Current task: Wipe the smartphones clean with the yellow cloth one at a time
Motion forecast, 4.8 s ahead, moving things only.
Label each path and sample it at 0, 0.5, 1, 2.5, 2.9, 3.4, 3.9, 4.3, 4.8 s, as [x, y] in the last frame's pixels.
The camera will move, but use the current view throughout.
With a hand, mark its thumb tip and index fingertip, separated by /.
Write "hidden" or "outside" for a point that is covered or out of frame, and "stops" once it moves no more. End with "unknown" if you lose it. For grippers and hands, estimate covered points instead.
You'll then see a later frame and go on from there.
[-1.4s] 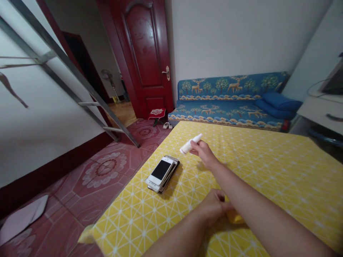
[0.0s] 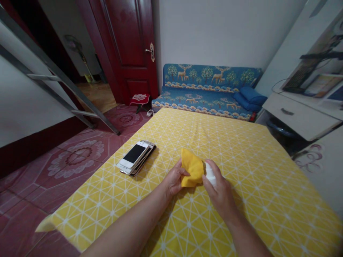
yellow cloth: [192, 168] [192, 170] [189, 167] [192, 169] [195, 170] [201, 175] [198, 174] stops
small white spray bottle: [210, 175] [215, 174] [210, 178] [168, 137] stops
left hand: [190, 175]/[192, 160] [189, 178]/[194, 161] [185, 172]/[189, 155] [191, 166]/[191, 159] [197, 171]/[197, 164] [200, 171]/[200, 164] [198, 170]/[195, 157] [200, 176]/[197, 158] [196, 170]/[191, 169]
right hand: [206, 176]/[206, 160] [210, 174]/[211, 159] [205, 178]/[205, 163] [192, 143]/[197, 138] [202, 168]/[200, 169] [210, 167]/[208, 168] [207, 169]/[215, 158] [204, 172]/[207, 160] [207, 170]/[204, 169]

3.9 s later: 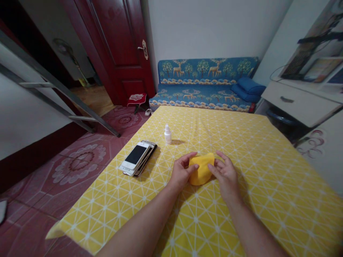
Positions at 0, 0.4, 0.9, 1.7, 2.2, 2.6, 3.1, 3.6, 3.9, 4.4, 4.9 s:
yellow cloth: [202, 169] [202, 169] [202, 167] [208, 167] [208, 166] [207, 166] [206, 166] [217, 160] [230, 158] [229, 158] [220, 161]
small white smartphone: [136, 155] [136, 155] [136, 155] [136, 155] [136, 155] [136, 153] [133, 152] [197, 165] [204, 161] [205, 162] [208, 164]
left hand: [201, 165]/[197, 153] [203, 171]/[199, 154] [199, 166]/[194, 165] [193, 159]/[192, 161] [141, 159]/[131, 144] [139, 160]/[131, 142] [135, 158]/[128, 141] [200, 175]/[199, 166] [212, 169]/[206, 158] [198, 157]/[207, 156] [203, 163]/[209, 155]
right hand: [210, 163]/[217, 152] [207, 167]/[209, 155] [210, 165]/[207, 164] [209, 163]/[208, 161] [208, 162]/[208, 160] [208, 162]/[208, 161] [207, 162]/[207, 161] [218, 158]/[218, 156] [231, 156]/[230, 158] [226, 157]/[229, 154] [224, 166]/[217, 153]

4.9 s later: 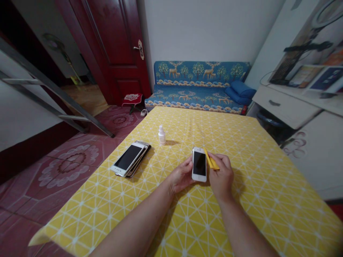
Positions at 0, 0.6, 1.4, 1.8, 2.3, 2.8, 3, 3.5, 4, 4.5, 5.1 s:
yellow cloth: [211, 161] [202, 162] [204, 162] [205, 163] [202, 166] [206, 162] [199, 169] [195, 173] [197, 170] [197, 170] [192, 173]
small white smartphone: [199, 164] [200, 171] [200, 169] [200, 171] [197, 175] [199, 172] [195, 170] [191, 157] [198, 158] [192, 158] [185, 153]
left hand: [195, 163]/[201, 155] [198, 165]/[203, 156] [198, 166]/[204, 157] [199, 166]/[205, 159] [197, 163]/[204, 162] [197, 165]/[205, 161] [192, 161]/[200, 163] [184, 153]/[193, 161] [190, 159]/[199, 163] [188, 157]/[191, 156] [183, 155]/[184, 149]
right hand: [215, 166]/[208, 153] [211, 166]/[199, 154] [212, 167]/[201, 153] [210, 166]/[200, 155] [206, 166]/[198, 161] [208, 165]/[201, 157] [202, 169]/[195, 161] [198, 173]/[189, 167] [204, 171]/[194, 160] [202, 171]/[191, 166] [201, 175]/[188, 167]

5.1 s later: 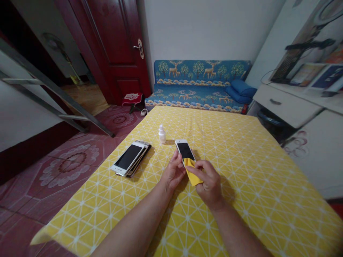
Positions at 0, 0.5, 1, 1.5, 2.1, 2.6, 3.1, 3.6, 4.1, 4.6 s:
yellow cloth: [192, 172] [196, 169] [202, 168] [195, 168] [208, 161] [218, 161] [217, 162] [216, 158] [205, 164] [209, 165]
small white smartphone: [185, 153] [185, 153] [187, 154] [191, 154] [200, 166] [197, 166] [198, 171] [195, 163] [193, 160] [194, 160]
left hand: [183, 154]/[184, 148] [184, 155]/[183, 147] [187, 157]/[186, 149] [191, 160]/[191, 151] [198, 168]/[202, 155] [194, 162]/[201, 158] [196, 164]/[202, 164] [194, 160]/[196, 164] [191, 158]/[194, 160] [192, 161]/[194, 159]
right hand: [202, 174]/[188, 167] [204, 173]/[190, 164] [206, 173]/[193, 162] [204, 171]/[192, 160] [212, 168]/[203, 153] [219, 164]/[215, 151] [212, 163]/[208, 155] [216, 158]/[213, 155] [207, 168]/[200, 158] [208, 166]/[202, 157]

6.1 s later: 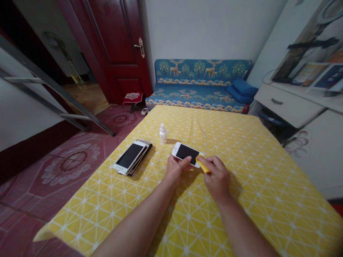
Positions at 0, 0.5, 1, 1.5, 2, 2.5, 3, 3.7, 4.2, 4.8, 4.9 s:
yellow cloth: [203, 165] [214, 163] [210, 168] [226, 164] [223, 159] [206, 167] [207, 167] [215, 161] [216, 162] [212, 165] [210, 167]
small white smartphone: [188, 155] [193, 158] [193, 155] [208, 169] [207, 169] [196, 156] [196, 157] [202, 165] [204, 174] [197, 161] [194, 158]
left hand: [192, 157]/[187, 153] [197, 161]/[191, 155] [193, 156]/[194, 154] [197, 162]/[201, 174] [202, 172]/[207, 171] [193, 161]/[195, 162] [193, 163]/[195, 163] [197, 168]/[201, 168] [199, 178]/[205, 172] [194, 166]/[195, 163] [193, 163]/[190, 162]
right hand: [211, 170]/[198, 157] [214, 164]/[209, 154] [206, 159]/[204, 159] [219, 156]/[219, 158] [222, 156]/[215, 156] [211, 172]/[201, 158] [211, 171]/[203, 158] [217, 167]/[211, 152] [216, 164]/[211, 152] [212, 169]/[205, 156] [212, 169]/[206, 155]

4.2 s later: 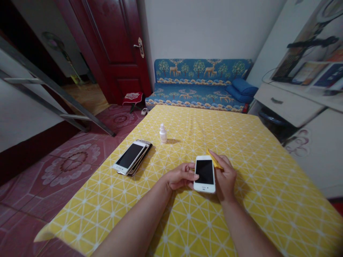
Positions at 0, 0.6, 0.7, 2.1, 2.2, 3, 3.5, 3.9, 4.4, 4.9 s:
yellow cloth: [216, 161] [212, 165] [210, 167] [199, 167] [196, 169] [202, 166] [208, 158] [209, 157] [219, 160] [216, 161]
small white smartphone: [204, 173] [197, 160] [194, 157] [188, 152] [187, 151] [192, 155] [203, 168] [203, 169] [203, 167] [200, 164]
left hand: [199, 177]/[205, 171] [194, 165]/[195, 163] [193, 163]/[190, 162] [191, 156]/[187, 155] [191, 156]/[188, 155] [192, 157]/[195, 157] [203, 169]/[203, 156] [204, 169]/[203, 158] [203, 168]/[201, 157] [201, 166]/[201, 153]
right hand: [216, 164]/[210, 151] [212, 168]/[205, 155] [212, 168]/[206, 154] [203, 169]/[196, 157] [202, 170]/[194, 158] [208, 170]/[198, 160] [214, 164]/[205, 153] [214, 164]/[203, 153] [220, 161]/[212, 151] [213, 159]/[211, 150]

